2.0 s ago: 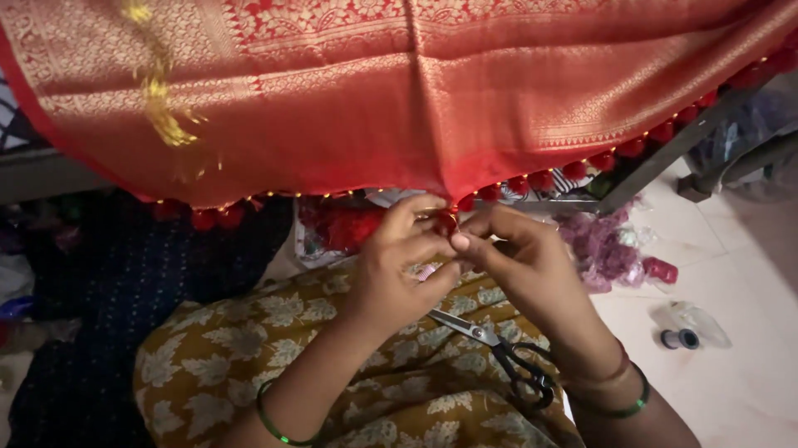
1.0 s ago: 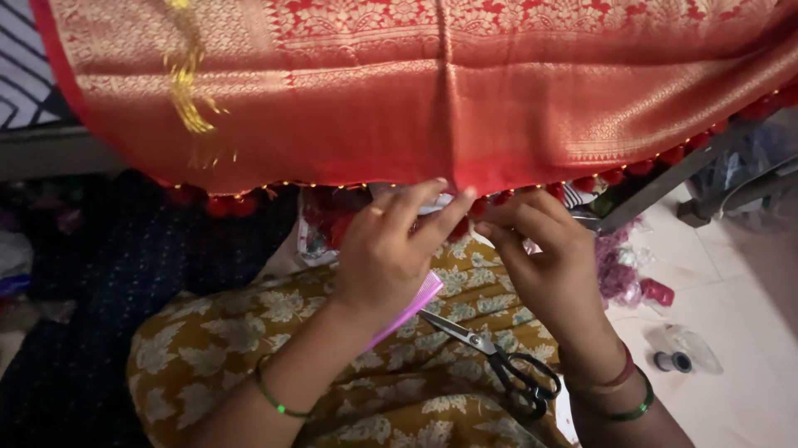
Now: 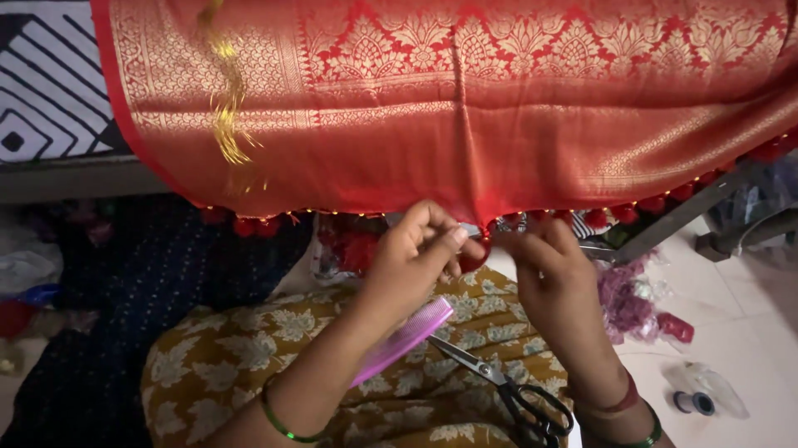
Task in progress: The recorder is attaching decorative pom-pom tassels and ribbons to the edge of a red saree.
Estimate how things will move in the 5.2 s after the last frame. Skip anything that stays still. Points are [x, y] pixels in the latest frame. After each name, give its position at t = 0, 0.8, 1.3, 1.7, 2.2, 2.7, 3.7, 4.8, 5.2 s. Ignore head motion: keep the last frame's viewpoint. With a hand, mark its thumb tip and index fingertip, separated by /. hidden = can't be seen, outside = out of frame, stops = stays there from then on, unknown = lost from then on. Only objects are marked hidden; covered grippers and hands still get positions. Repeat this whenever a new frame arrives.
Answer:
black-handled scissors: [499, 378] [499, 378] [499, 378] [499, 378] [499, 378] [511, 357] [547, 309] [530, 234] [552, 300]
red and gold saree: [446, 112] [456, 144] [468, 186] [480, 184] [440, 146] stops
red thread tassel: [473, 255] hidden hidden [491, 256] [477, 212] [480, 213] [470, 205] [448, 218] [489, 213]
left hand: [462, 235]/[458, 239] [465, 247]/[462, 241] [486, 258]/[485, 254] [473, 232]/[469, 241] [460, 256]/[454, 254] [483, 242]/[474, 238] [435, 226]/[430, 231] [443, 217]/[444, 225] [426, 218]/[437, 217]
right hand: [517, 256]/[498, 241] [498, 247]/[482, 229] [503, 267]/[503, 247] [535, 249]/[548, 247] [472, 271]/[474, 267] [534, 422]/[537, 385] [569, 384]/[575, 372] [552, 299]/[572, 266] [579, 349]/[575, 326]

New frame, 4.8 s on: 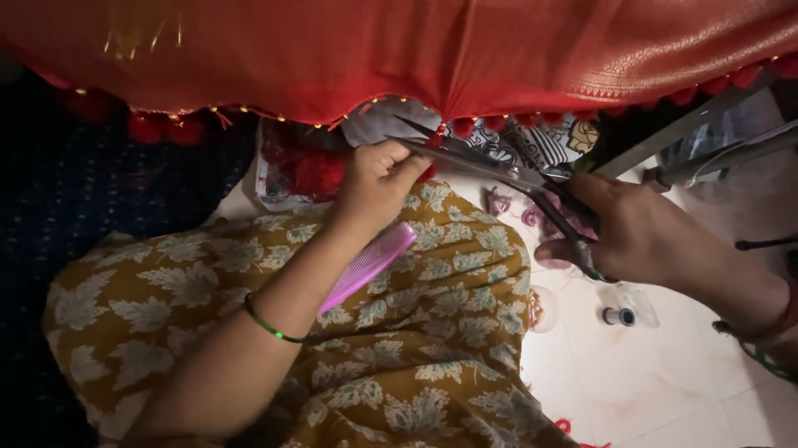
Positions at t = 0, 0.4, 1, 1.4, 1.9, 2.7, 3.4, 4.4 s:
black-handled scissors: [521, 178] [533, 249] [445, 313] stops
red and gold saree: [430, 47] [430, 47] [424, 55] [449, 50] [449, 50] [433, 44] [433, 43] [425, 44]
red thread tassel: [430, 159] [476, 155] hidden hidden hidden hidden hidden hidden
red thread tassel: hidden hidden [371, 217] [402, 215] [449, 213] [470, 227] [485, 240] hidden
left hand: [426, 158]/[426, 168] [406, 160]/[418, 159] [354, 193]/[372, 188] [377, 227]/[375, 220] [402, 259]/[405, 240] [448, 174]/[441, 158] [431, 166]/[433, 166] [439, 204]/[438, 202]
right hand: [541, 247]/[562, 213] [556, 297]/[553, 275] [406, 240]/[388, 229] [441, 192]/[446, 185] [462, 208]/[470, 202] [525, 210]/[531, 206] [521, 223]/[522, 220] [476, 204]/[469, 182]

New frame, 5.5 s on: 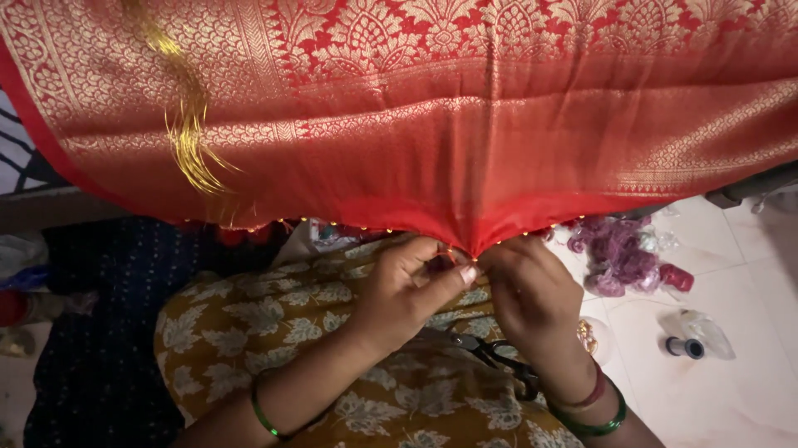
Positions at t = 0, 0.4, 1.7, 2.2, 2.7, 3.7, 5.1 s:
red and gold saree: [436, 112] [451, 110] [459, 110] [460, 108] [461, 112] stops
left hand: [463, 274]/[468, 270] [474, 283]/[475, 271] [491, 264]/[501, 277] [491, 273]/[503, 268] [498, 262]/[505, 286] [507, 252]/[522, 264] [479, 261]/[493, 270]
right hand: [497, 262]/[492, 252] [492, 284]/[493, 266] [531, 281]/[538, 280] [520, 277]/[521, 259] [548, 250]/[568, 247] [553, 248]/[573, 250] [588, 225]/[607, 231]

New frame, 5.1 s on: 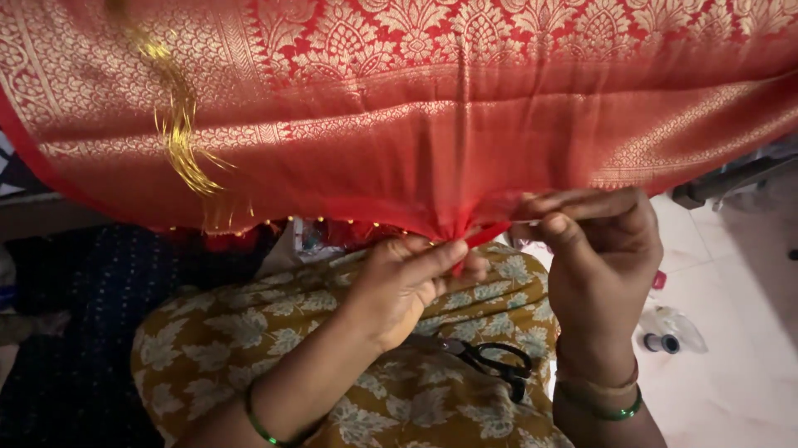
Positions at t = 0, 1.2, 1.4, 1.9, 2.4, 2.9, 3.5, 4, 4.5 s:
pink plastic comb: hidden [442, 303] [442, 303] [442, 303] [442, 303] [377, 356] [408, 302] [469, 317] [502, 278]
red and gold saree: [430, 109] [428, 98] [434, 90] [442, 91] [419, 91] [417, 157] [405, 141] [402, 137] [409, 126]
red thread tassel: [484, 235] [443, 262] [451, 246] [457, 240] [464, 233] [440, 241] [413, 228] [411, 228] [417, 231]
left hand: [455, 252]/[469, 261] [432, 259]/[446, 260] [426, 251]/[429, 239] [445, 261]/[448, 254] [440, 248]/[446, 248] [438, 236]/[445, 233] [424, 209]/[434, 215] [420, 210]/[430, 217] [424, 217]/[436, 224]
right hand: [556, 212]/[574, 218] [450, 249]/[440, 251] [452, 253]/[441, 265] [458, 248]/[449, 250] [451, 249]/[430, 256] [400, 339]/[387, 323] [434, 275]/[415, 262] [491, 275]/[485, 269] [527, 244]/[504, 228]

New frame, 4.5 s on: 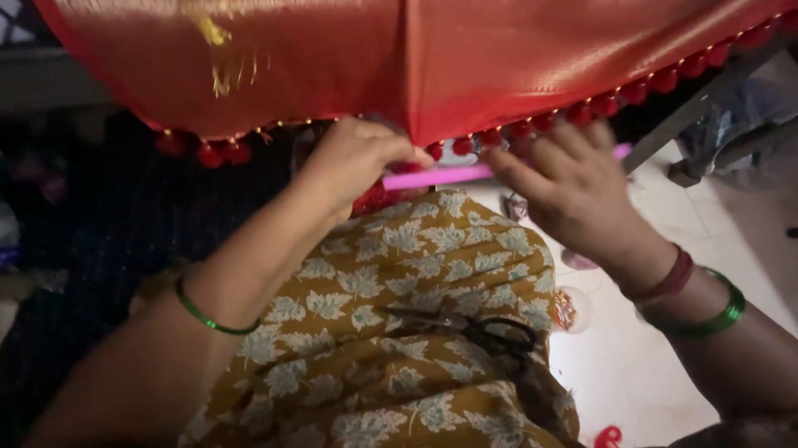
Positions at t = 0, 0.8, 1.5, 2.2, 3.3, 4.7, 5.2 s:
pink plastic comb: [486, 171] [492, 158] [458, 175] [404, 309] stops
red and gold saree: [405, 60] [407, 1] [407, 21] [399, 38] [410, 35] [419, 34] [414, 39]
red thread tassel: [411, 167] [413, 158] [414, 166] [425, 182] [439, 190] [435, 185] [441, 184]
left hand: [418, 152]/[430, 161] [416, 153]/[425, 158] [417, 156]/[424, 160] [420, 192]/[429, 189] [430, 180]/[432, 172] [428, 200]/[432, 192] [443, 186]/[454, 187]
right hand: [515, 174]/[493, 153] [515, 164]/[473, 152] [510, 180]/[467, 156] [439, 182]/[434, 183] [437, 255]/[429, 263] [441, 186]/[429, 188] [451, 196]/[432, 204]

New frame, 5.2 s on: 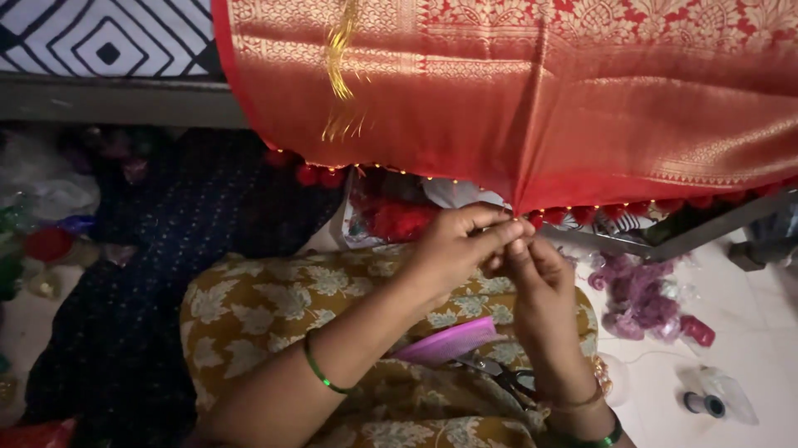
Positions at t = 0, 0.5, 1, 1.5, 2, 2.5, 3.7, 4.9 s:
red and gold saree: [517, 93] [556, 95] [539, 84] [548, 90] [518, 101] [513, 107] [521, 96] [537, 86]
red thread tassel: [516, 229] [521, 229] [526, 229] [531, 229] [499, 230] [514, 246] [499, 226] [493, 226]
gold thread strand: hidden [391, 115] [439, 103] [522, 260] [533, 259] [546, 259] [504, 272] [478, 215]
left hand: [519, 232]/[528, 234] [507, 224]/[517, 212] [506, 229]/[509, 228] [524, 232]/[531, 235] [491, 220]/[503, 225] [508, 235]/[520, 242] [495, 212]/[507, 221] [483, 232]/[494, 225]
right hand: [524, 242]/[503, 247] [427, 121]/[432, 99] [458, 133]/[454, 120] [533, 276]/[532, 267] outside [587, 306]/[599, 273] [536, 305]/[528, 292] [475, 216]/[471, 192]

